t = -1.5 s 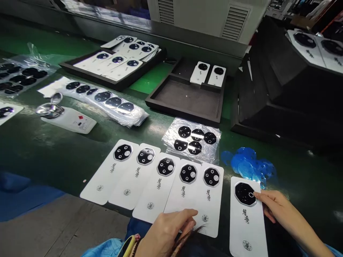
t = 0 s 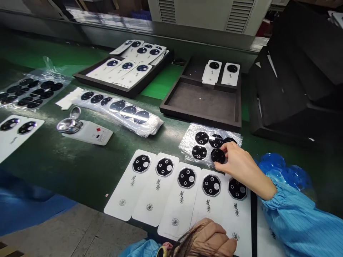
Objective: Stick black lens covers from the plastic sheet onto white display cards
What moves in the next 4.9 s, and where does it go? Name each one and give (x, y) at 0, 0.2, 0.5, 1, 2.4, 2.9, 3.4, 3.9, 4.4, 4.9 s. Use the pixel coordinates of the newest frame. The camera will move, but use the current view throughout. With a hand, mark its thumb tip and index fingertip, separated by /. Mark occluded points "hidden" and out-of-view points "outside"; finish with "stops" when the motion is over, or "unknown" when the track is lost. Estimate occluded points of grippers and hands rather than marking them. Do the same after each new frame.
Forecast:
black octagonal lens cover: (218, 156) (227, 161) (243, 212) (253, 212) (240, 188) stops
left hand: (231, 249)/(244, 241) (221, 238)/(232, 231) (238, 213)/(226, 216) (246, 214)/(238, 219) (232, 217)/(235, 199) (232, 222)/(237, 203) (233, 219)/(238, 204) (233, 218)/(238, 203) (233, 219)/(237, 204) (232, 220)/(239, 201)
right hand: (217, 159)/(219, 150) (227, 170)/(224, 151) (256, 219)/(249, 189) (258, 199)/(251, 199) (246, 181)/(239, 180) (247, 178)/(240, 182) (246, 179)/(246, 186) (243, 179)/(242, 184) (245, 179)/(241, 183) (246, 178)/(240, 183)

